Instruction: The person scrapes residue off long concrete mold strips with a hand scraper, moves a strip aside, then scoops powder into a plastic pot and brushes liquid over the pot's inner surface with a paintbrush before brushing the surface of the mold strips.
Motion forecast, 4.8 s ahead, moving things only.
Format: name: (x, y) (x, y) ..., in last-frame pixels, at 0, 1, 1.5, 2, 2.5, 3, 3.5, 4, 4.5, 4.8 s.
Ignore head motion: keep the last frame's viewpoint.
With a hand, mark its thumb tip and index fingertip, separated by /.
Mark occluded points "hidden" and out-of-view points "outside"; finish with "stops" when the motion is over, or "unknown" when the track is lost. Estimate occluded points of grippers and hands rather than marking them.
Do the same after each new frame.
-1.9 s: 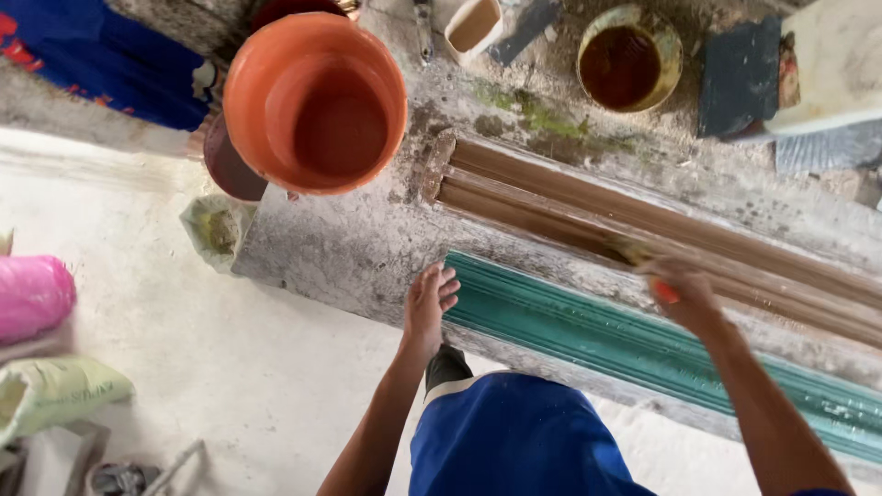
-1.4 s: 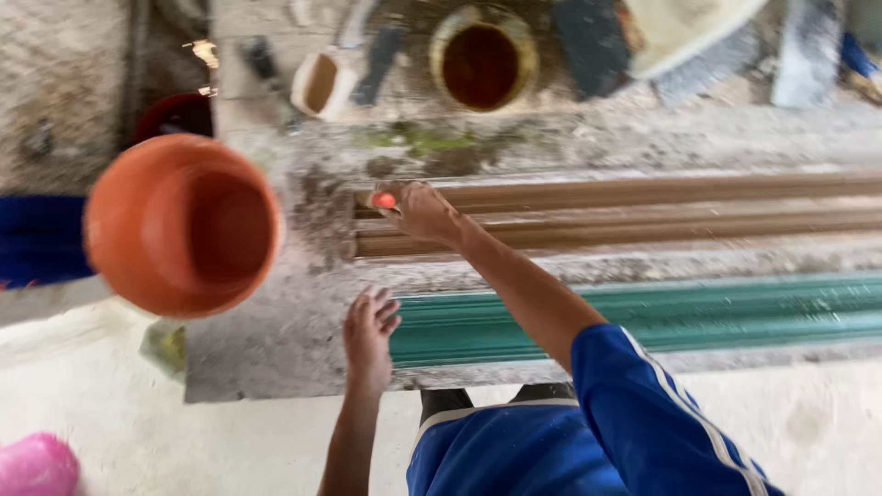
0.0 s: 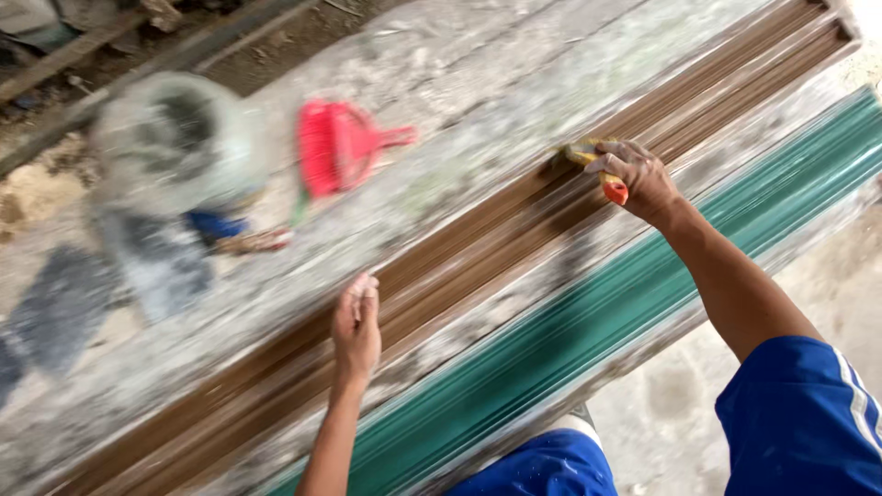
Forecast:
paintbrush with orange-tipped yellow handle: (590, 167) (757, 40) (711, 74) (349, 281) (224, 376) (574, 183) (793, 34) (602, 172) (786, 102) (544, 249)
left hand: (372, 291)/(369, 275) (546, 227)/(529, 217) (519, 266)/(503, 253) (340, 393)/(334, 376) (264, 476)/(264, 454) (413, 318)/(403, 310) (417, 360)/(414, 359) (421, 354)/(412, 354) (413, 377)/(401, 376) (375, 394)/(359, 391)
right hand: (606, 181)/(595, 169) (752, 58)/(746, 64) (713, 89)/(705, 77) (342, 299)/(342, 279) (266, 369)/(213, 361) (588, 189)/(570, 189) (801, 55)/(787, 51) (614, 170)/(616, 162) (798, 90)/(793, 91) (543, 252)/(548, 246)

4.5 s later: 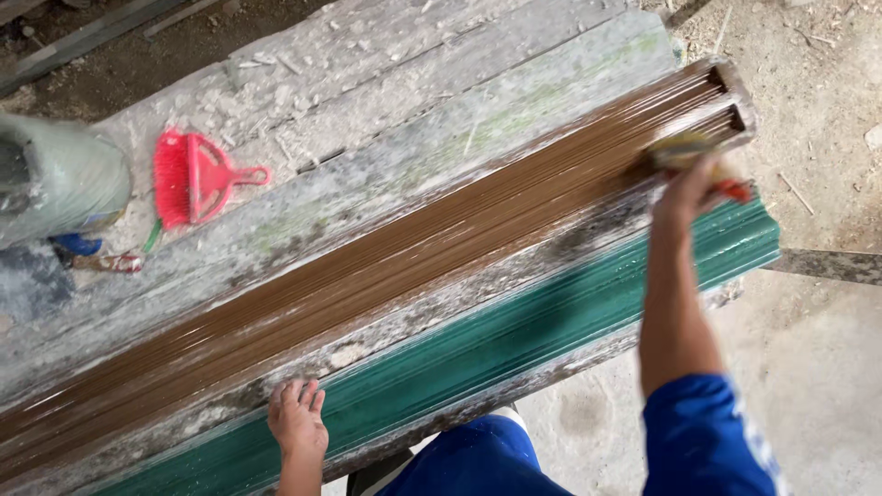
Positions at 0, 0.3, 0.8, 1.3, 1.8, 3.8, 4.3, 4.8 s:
paintbrush with orange-tipped yellow handle: (693, 163) (437, 278) (83, 428) (286, 308) (617, 213) (761, 117) (561, 223) (206, 365)
left hand: (294, 384)/(288, 380) (254, 396)/(246, 389) (143, 494)/(147, 482) (178, 446)/(185, 433) (325, 348)/(323, 337) (377, 333)/(373, 325) (330, 363)/(329, 354) (136, 485)/(141, 472)
right hand: (704, 153)/(704, 151) (433, 282)/(444, 274) (69, 440)/(75, 424) (288, 324)/(286, 313) (624, 219)/(610, 207) (754, 113)/(748, 114) (548, 221)/(576, 211) (184, 375)/(205, 359)

